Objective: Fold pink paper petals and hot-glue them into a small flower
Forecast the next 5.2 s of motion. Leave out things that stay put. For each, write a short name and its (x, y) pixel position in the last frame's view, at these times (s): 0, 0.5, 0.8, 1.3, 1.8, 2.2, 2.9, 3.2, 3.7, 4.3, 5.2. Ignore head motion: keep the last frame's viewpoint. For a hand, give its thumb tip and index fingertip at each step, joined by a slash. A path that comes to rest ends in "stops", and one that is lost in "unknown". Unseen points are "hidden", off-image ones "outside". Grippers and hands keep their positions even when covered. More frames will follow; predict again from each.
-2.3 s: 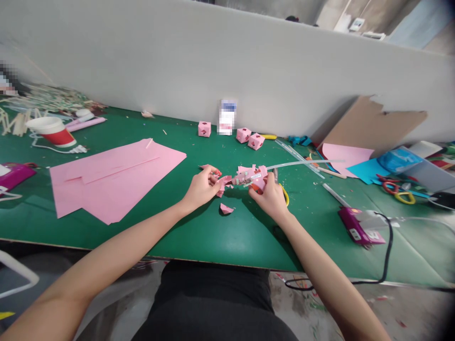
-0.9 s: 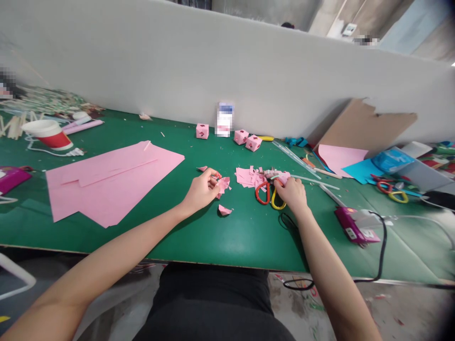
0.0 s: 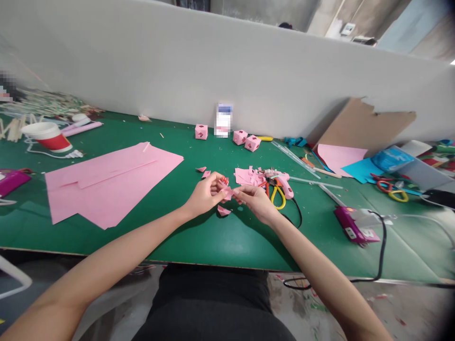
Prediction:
right hand: (233, 192)/(231, 194) (231, 196)/(229, 198) (229, 195)/(228, 198) (228, 192)/(232, 197) (231, 193)/(235, 197) (234, 187)/(231, 196) (231, 195)/(234, 201) (234, 193)/(237, 199) (232, 196)/(239, 204) (235, 193)/(241, 203) (233, 192)/(231, 204)

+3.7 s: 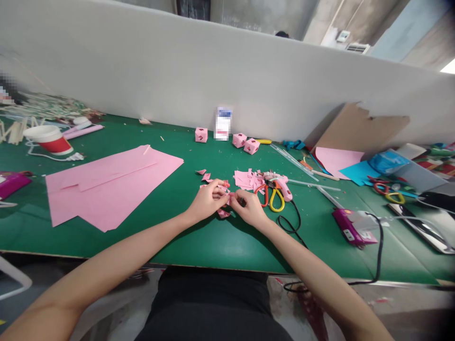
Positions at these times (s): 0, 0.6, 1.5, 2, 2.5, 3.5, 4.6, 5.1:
folded pink paper petal: (229, 197) (229, 196) (230, 192) (234, 192) (231, 188) (230, 187) (227, 195) (223, 190)
left hand: (230, 198)/(228, 187) (231, 197)/(229, 186) (232, 195)/(229, 181) (232, 194)/(229, 178) (232, 194)/(225, 178) (230, 188)/(223, 179) (230, 193)/(227, 184) (225, 190)/(222, 183)
right hand: (231, 198)/(239, 206) (234, 195)/(240, 206) (232, 195)/(230, 206) (237, 190)/(234, 202) (235, 195)/(230, 193) (245, 190)/(243, 197) (232, 192)/(229, 196) unknown

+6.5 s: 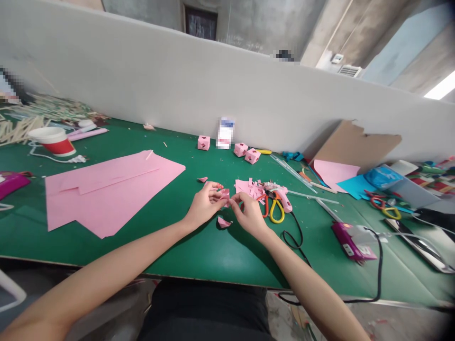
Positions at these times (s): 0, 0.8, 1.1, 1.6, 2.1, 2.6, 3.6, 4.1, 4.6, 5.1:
pink hot glue gun: (281, 192) (281, 192) (286, 182) (268, 180) (251, 186) stops
folded pink paper petal: (226, 197) (224, 194) (224, 195) (217, 193) (218, 194) (217, 194) (217, 195) (219, 194) stops
left hand: (230, 200)/(222, 189) (222, 195)/(219, 188) stops
right hand: (231, 200)/(231, 204) (270, 196)/(283, 201) (280, 186)/(289, 189) (257, 188)/(267, 191) (248, 197)/(253, 199) stops

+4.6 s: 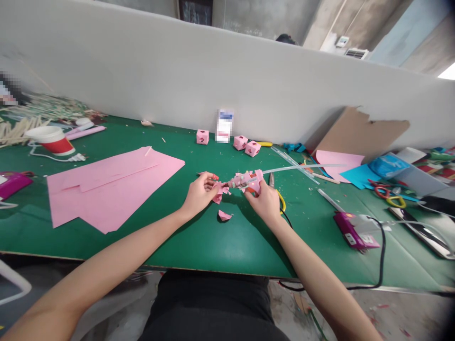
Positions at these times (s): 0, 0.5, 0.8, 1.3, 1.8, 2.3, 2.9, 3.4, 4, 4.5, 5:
pink hot glue gun: (251, 179) (251, 179) (254, 178) (253, 179) (253, 178) (252, 179) (253, 179) (253, 178) (271, 176) (270, 182) (270, 182)
left hand: (221, 186)/(217, 180) (221, 186)/(217, 181) (221, 186)/(217, 180) (220, 186)/(216, 179) (221, 186)/(217, 179) (221, 185)/(216, 179) (223, 186)/(217, 180) (223, 187)/(217, 181) (224, 190)/(220, 181) (228, 192)/(222, 182) (229, 194)/(223, 182)
right hand: (247, 190)/(254, 190) (247, 190)/(253, 189) (250, 188)/(256, 187) (248, 189)/(254, 188) (249, 189)/(255, 189) (248, 190)/(254, 189) (249, 190)/(255, 189) (249, 189)/(255, 188) (267, 181)/(273, 183) (237, 189)/(238, 191) (231, 195)/(230, 195)

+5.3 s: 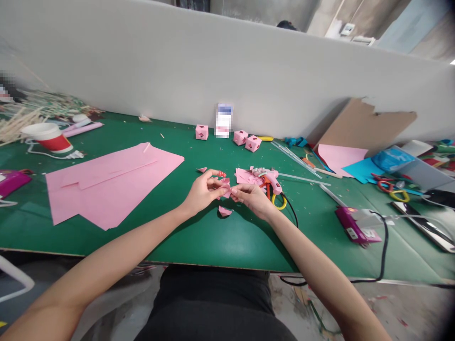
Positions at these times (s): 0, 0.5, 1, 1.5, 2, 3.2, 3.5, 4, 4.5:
right hand: (231, 191)/(230, 192) (230, 193)/(229, 193) (227, 191)/(225, 193) (227, 188)/(229, 194) (232, 184)/(235, 190) (231, 188)/(236, 194) (231, 187)/(230, 192) (236, 183)/(236, 185) (234, 185)/(233, 186)

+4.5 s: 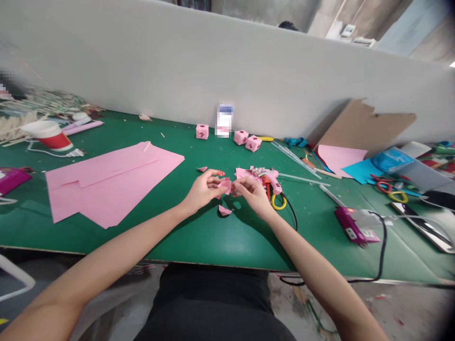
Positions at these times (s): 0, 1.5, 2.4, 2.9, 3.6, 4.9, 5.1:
folded pink paper petal: (227, 188) (227, 191) (226, 191) (227, 192) (240, 186) (236, 195) (236, 195)
left hand: (230, 188)/(223, 176) (229, 191)/(226, 179) (230, 190)/(224, 180) (231, 191)/(225, 181) (215, 169)/(216, 169) (217, 191)/(223, 180) (220, 188)/(223, 181)
right hand: (234, 184)/(233, 186) (229, 192)/(228, 193) (234, 187)/(238, 199) (230, 189)/(230, 192) (243, 185)/(245, 191) (239, 182)/(245, 198) (240, 183)/(247, 198)

